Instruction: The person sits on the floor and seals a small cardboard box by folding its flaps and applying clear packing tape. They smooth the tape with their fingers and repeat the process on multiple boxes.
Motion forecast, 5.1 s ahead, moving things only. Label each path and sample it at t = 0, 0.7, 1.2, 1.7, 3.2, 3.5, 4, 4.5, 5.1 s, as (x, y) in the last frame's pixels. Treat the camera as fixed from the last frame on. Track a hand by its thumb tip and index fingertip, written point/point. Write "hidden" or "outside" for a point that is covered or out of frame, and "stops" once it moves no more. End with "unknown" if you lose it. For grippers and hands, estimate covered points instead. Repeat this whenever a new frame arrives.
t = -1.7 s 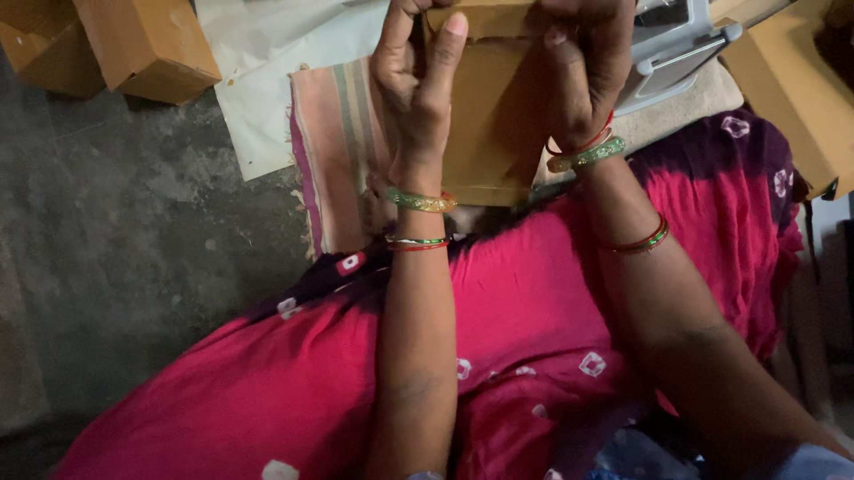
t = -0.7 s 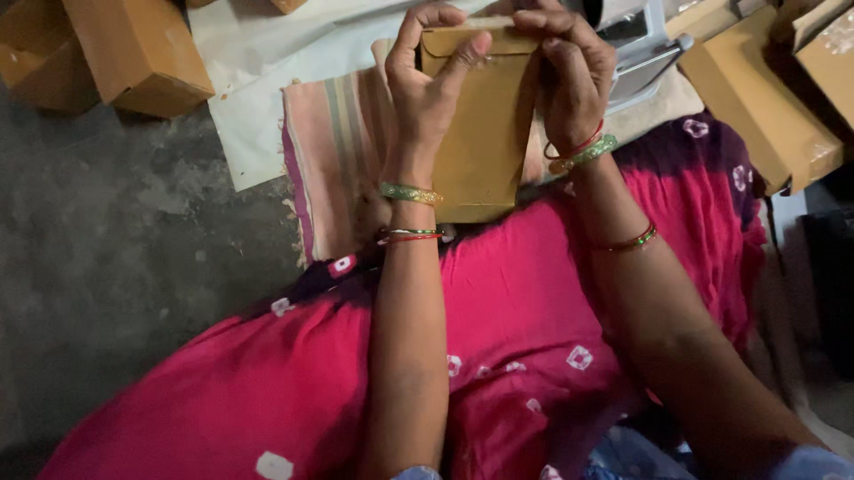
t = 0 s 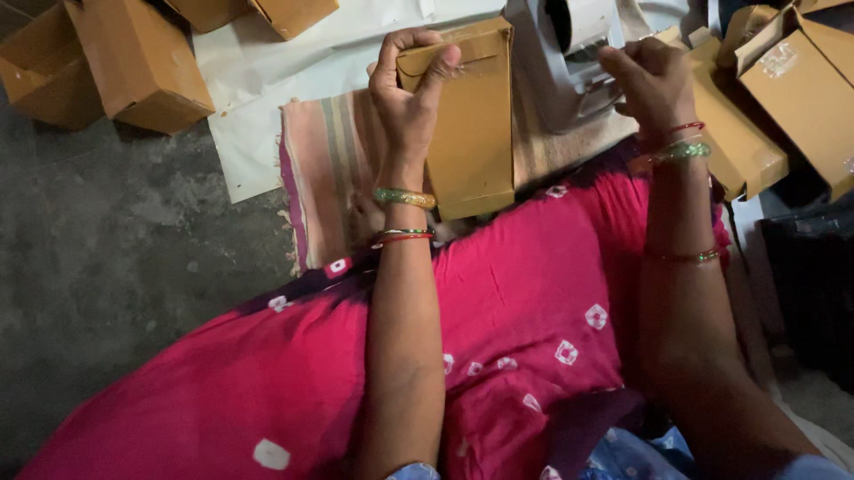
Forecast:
small brown cardboard box: (467, 117) (470, 113) (474, 110) (480, 119) (481, 126) (483, 124) (444, 106) (447, 103) (463, 74)
strip of clear tape: (603, 64) (635, 84) (640, 93) (533, 81) (441, 59) hidden hidden hidden hidden
left hand: (455, 49)/(437, 42) (456, 49)/(440, 42) (451, 45)/(444, 40) (459, 52)/(462, 44) (429, 45)/(423, 40) (457, 54)/(434, 40) (354, 53)/(333, 37) (350, 88)/(357, 86) (379, 48)/(359, 29)
right hand: (608, 55)/(610, 66) (637, 83)/(641, 95) (648, 97)/(659, 99) (549, 73)/(546, 75) (489, 48)/(496, 50) (470, 47)/(478, 43) (499, 64)/(485, 40) (543, 92)/(487, 40) (497, 52)/(523, 1)

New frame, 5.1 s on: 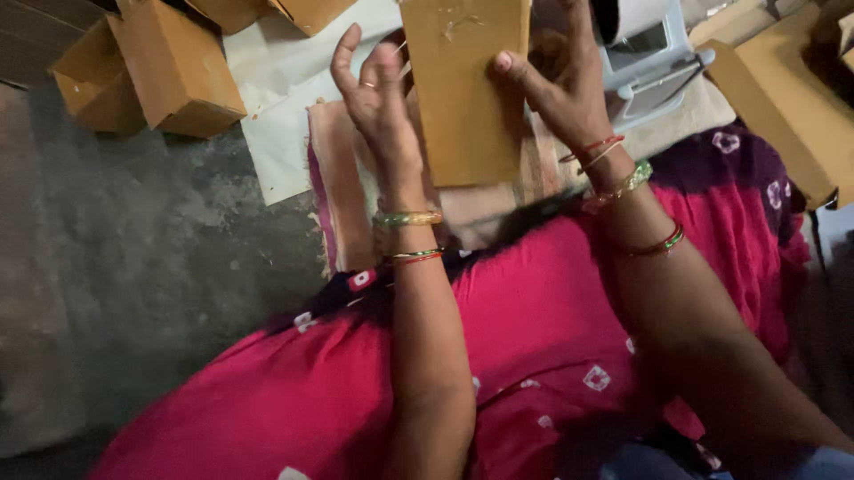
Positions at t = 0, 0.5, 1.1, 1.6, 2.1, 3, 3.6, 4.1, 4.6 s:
small brown cardboard box: (470, 83) (467, 102) (497, 106) (498, 112) (494, 113) (464, 109) (483, 123) stops
strip of clear tape: hidden hidden hidden hidden hidden hidden (651, 61) (661, 83) (662, 105)
left hand: (383, 60)/(366, 38) (442, 52)/(405, 36) (435, 51)/(447, 50) (435, 63)/(450, 38) (453, 66)/(449, 55) (424, 51)/(404, 47) (433, 72)/(420, 72) stops
right hand: (504, 60)/(533, 5) (504, 71)/(527, 22) (524, 67)/outside (496, 79)/(549, 13) (520, 48)/(534, 38) outside (679, 21)/(660, 27) (693, 54)/(699, 61) (685, 104)/(683, 108)

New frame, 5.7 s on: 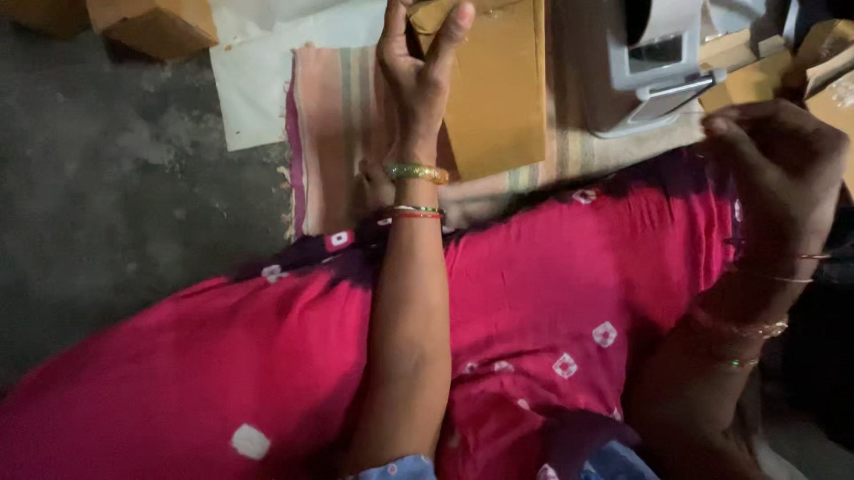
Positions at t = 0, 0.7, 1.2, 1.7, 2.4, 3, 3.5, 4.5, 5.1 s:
small brown cardboard box: (491, 83) (497, 85) (505, 88) (466, 85) (476, 96) (483, 103) (486, 103) (478, 111) (483, 110)
strip of clear tape: (705, 123) (485, 25) (491, 33) (427, 22) hidden hidden hidden hidden hidden
left hand: (464, 16)/(447, 4) (467, 22)/(463, 5) (470, 24)/(460, 13) (400, 44)/(396, 33) (482, 16)/outside (487, 58)/(440, 4) (496, 52)/(433, 6) (413, 63)/(394, 79) (418, 55)/(398, 63)
right hand: (706, 131)/(711, 126) (502, 32)/(536, 17) (525, 32)/(578, 17) (517, 29)/outside (484, 93)/(506, 31) (503, 82)/(519, 24) (503, 80)/(527, 17) (462, 97)/(485, 13) (500, 55)/outside

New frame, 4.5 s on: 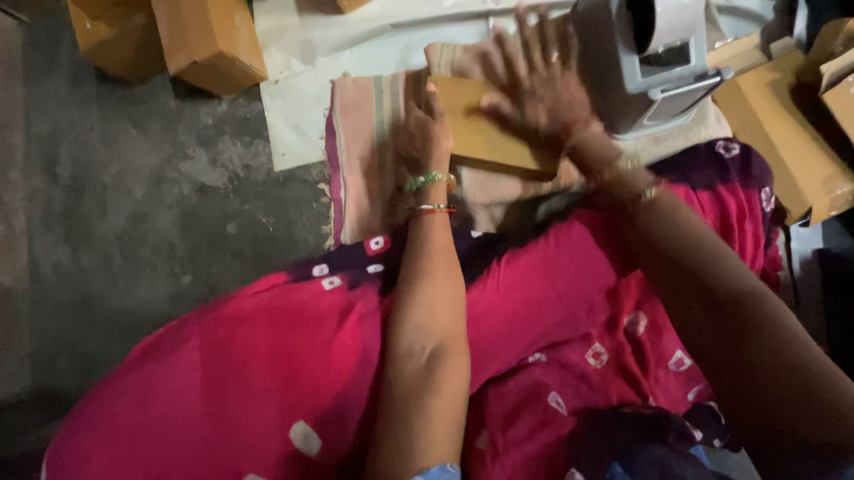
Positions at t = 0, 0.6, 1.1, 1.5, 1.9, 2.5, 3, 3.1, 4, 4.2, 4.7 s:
small brown cardboard box: (494, 124) (499, 124) (491, 96) (499, 107) (511, 111) (500, 116) (511, 53) (513, 63) (511, 65) (524, 57) (511, 87)
left hand: (433, 87)/(416, 105) (437, 80)/(419, 90) (402, 65)/(424, 67) (419, 99)/(418, 79) (456, 87)/(406, 75) (447, 69)/(410, 92) (478, 108)/(453, 69) (485, 113)/(462, 77) (489, 121)/(471, 100) (480, 112)/(463, 80) (476, 135)/(439, 75)
right hand: (478, 109)/(494, 36) (511, 72)/(542, 14) (565, 58)/(614, 3) (582, 68)/(610, 25) (468, 116)/(468, 59) (504, 70)/(524, 10) outside (524, 5)/outside (475, 30)/outside (419, 87)/(424, 21) (527, 10)/outside

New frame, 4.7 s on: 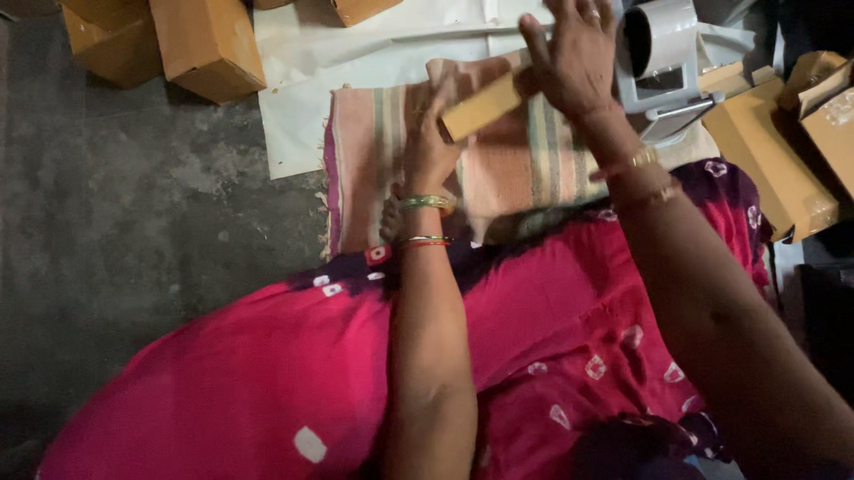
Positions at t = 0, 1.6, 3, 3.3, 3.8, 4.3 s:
small brown cardboard box: (507, 93) (513, 79) (492, 95) (491, 142) (489, 138) (488, 135)
left hand: (471, 140)/(435, 79) (459, 124)/(448, 88) (386, 104)/(392, 68) (416, 131)/(422, 142) (393, 122)/(408, 119) (392, 118)/(402, 114)
right hand: (526, 18)/outside outside/(559, 3) (567, 61)/(565, 10) (564, 97)/(579, 15) (563, 92)/(580, 47) (567, 97)/(573, 52)

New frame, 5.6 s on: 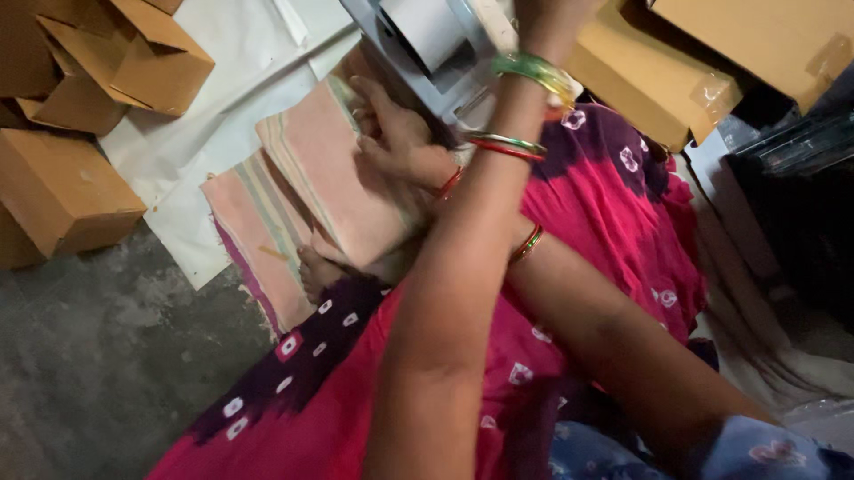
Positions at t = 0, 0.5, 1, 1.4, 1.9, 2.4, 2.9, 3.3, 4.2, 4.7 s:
small brown cardboard box: (651, 73) (645, 83) (484, 127) (283, 181) (279, 215) (308, 189) (313, 201) (319, 202) (330, 198) (341, 186)
right hand: (345, 147)/(339, 85) (345, 151)/(338, 83) (342, 139)/(340, 81) (373, 113)/(345, 92) (345, 233)/(290, 153) (313, 238)/(299, 156) (307, 248)/(292, 134) (306, 239)/(287, 138) (314, 246)/(285, 142) (320, 225)/(301, 121)

